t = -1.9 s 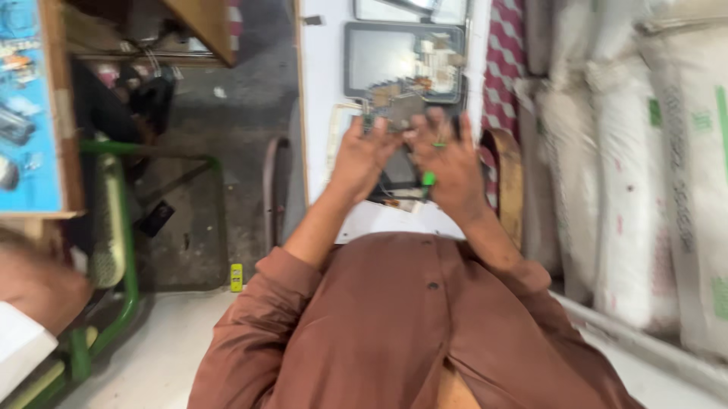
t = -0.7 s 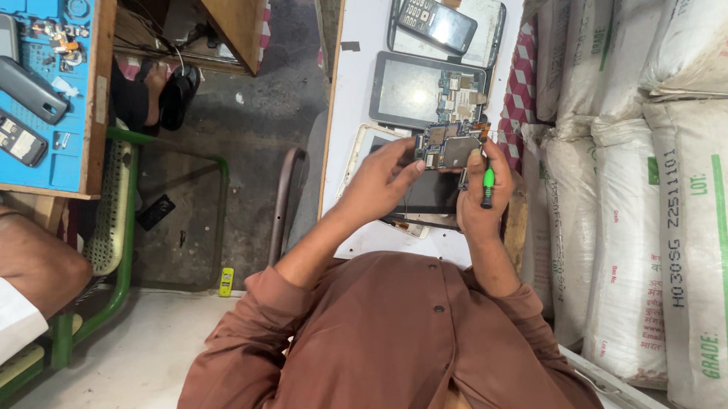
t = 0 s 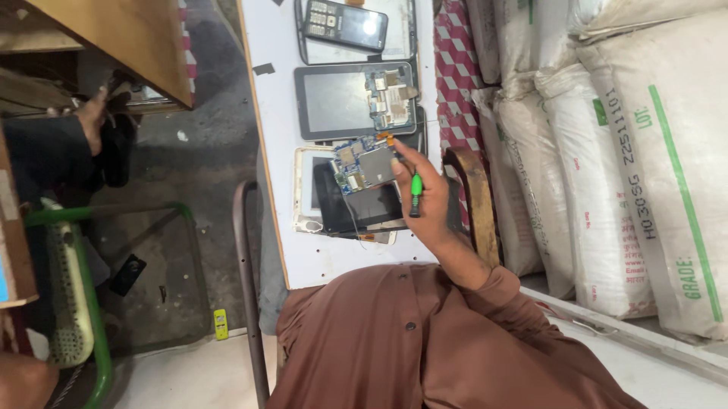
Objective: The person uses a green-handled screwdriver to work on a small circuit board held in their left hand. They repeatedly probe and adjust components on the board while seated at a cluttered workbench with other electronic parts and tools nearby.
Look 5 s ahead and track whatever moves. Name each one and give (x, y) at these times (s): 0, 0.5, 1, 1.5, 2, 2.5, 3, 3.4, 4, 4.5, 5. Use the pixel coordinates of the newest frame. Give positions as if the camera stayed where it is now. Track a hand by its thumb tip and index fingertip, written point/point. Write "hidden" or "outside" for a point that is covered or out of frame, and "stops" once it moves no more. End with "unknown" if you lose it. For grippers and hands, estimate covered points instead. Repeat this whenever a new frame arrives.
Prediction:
small circuit board with metal shield: (364, 166) (362, 168) (359, 161) (384, 155) (405, 139) (397, 147) (376, 150) (365, 147) (362, 146) (354, 144) (353, 149)
green-handled screwdriver: (416, 185) (410, 188) (407, 180) (429, 173) (434, 171) (440, 168) (427, 176) (446, 190) (422, 183) (412, 186) (410, 187)
right hand: (396, 167)/(398, 143) (391, 176)/(390, 152) (385, 170)/(393, 144) (403, 154)/(414, 121) (423, 99)/(402, 91) (416, 157)/(421, 128) (412, 157)/(411, 131) (432, 169)/(429, 142) (398, 166)/(406, 140) (387, 170)/(390, 145) (387, 168)/(392, 144)

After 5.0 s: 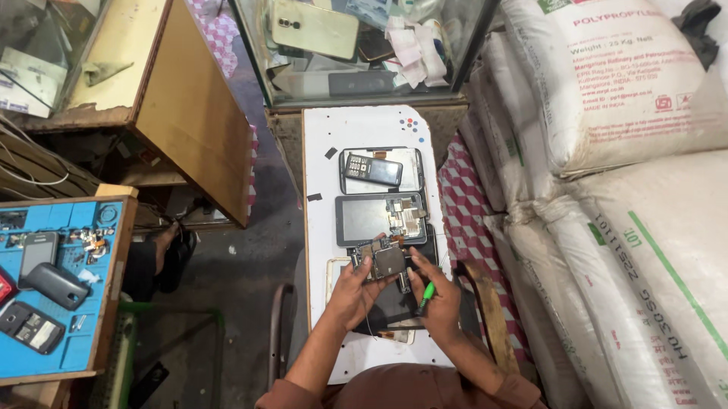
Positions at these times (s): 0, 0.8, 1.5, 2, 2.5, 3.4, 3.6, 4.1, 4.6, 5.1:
green-handled screwdriver: (429, 292) (435, 286) (458, 286) (461, 300) (424, 296) (427, 294) (428, 292) (428, 296) (439, 296) (419, 306)
left hand: (368, 255)/(382, 237) (362, 250)/(382, 235) (356, 249)/(376, 230) (360, 248)/(378, 236) (355, 249)/(378, 244) stops
right hand: (409, 276)/(412, 256) (418, 271)/(416, 249) (452, 268)/(433, 248) (447, 278)/(423, 277) (405, 287)/(401, 273) (401, 284)/(401, 276) (402, 285)/(401, 276) (403, 286)/(403, 279) (418, 289)/(410, 269) (395, 294)/(392, 282)

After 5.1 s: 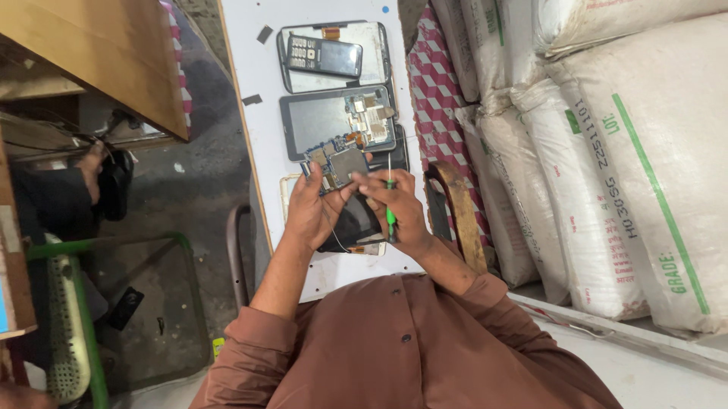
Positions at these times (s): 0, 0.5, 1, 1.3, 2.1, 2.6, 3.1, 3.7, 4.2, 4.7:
small circuit board with metal shield: (338, 164) (338, 163) (344, 159) (355, 154) (366, 152) (363, 154) (351, 161) (349, 162) (354, 165) (355, 170)
green-handled screwdriver: (390, 211) (390, 213) (408, 198) (415, 179) (407, 178) (404, 179) (411, 184) (403, 185) stops
left hand: (313, 159)/(344, 148) (311, 158)/(344, 148) (317, 155)/(344, 141) (332, 145)/(353, 139) (344, 144)/(365, 137) (345, 145)/(366, 139) (327, 155)/(354, 146) (326, 160)/(350, 152) (339, 161)/(355, 156) (332, 159)/(351, 156)
right hand: (362, 201)/(358, 188) (367, 200)/(363, 193) (384, 186)/(383, 172) (390, 169)/(394, 151) (376, 177)/(383, 159) (376, 179)/(381, 153) (389, 179)/(390, 154) (374, 187)/(383, 154) (371, 188)/(381, 154) (375, 189)/(387, 155)

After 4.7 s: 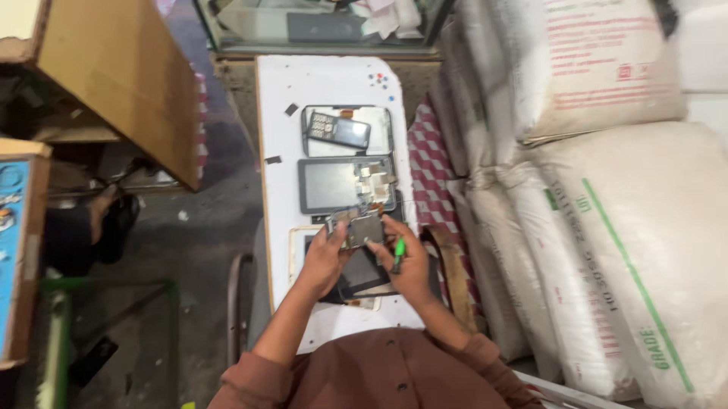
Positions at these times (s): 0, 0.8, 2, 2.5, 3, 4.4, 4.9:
left hand: (338, 217)/(354, 216) (344, 218)/(350, 201) unknown

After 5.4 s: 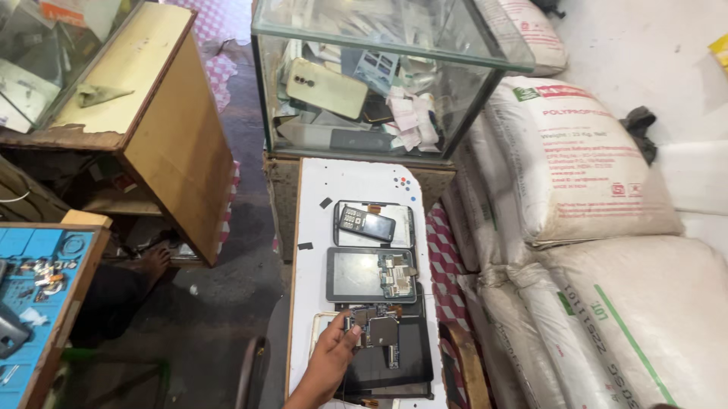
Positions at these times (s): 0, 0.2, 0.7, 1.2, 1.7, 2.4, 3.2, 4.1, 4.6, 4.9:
small circuit board with metal shield: (373, 327) (370, 326) (365, 327) (363, 326) (370, 331) (364, 304) (368, 316) stops
green-handled screwdriver: hidden hidden outside (453, 397) (437, 375) (442, 359) (422, 370) (421, 361) stops
left hand: (357, 326)/(362, 313) (355, 327)/(362, 313) (348, 328)/(350, 313) (346, 327)/(350, 316) (354, 330)/(359, 316) (345, 308)/(353, 295) (349, 315)/(362, 305) (351, 316)/(364, 307) stops

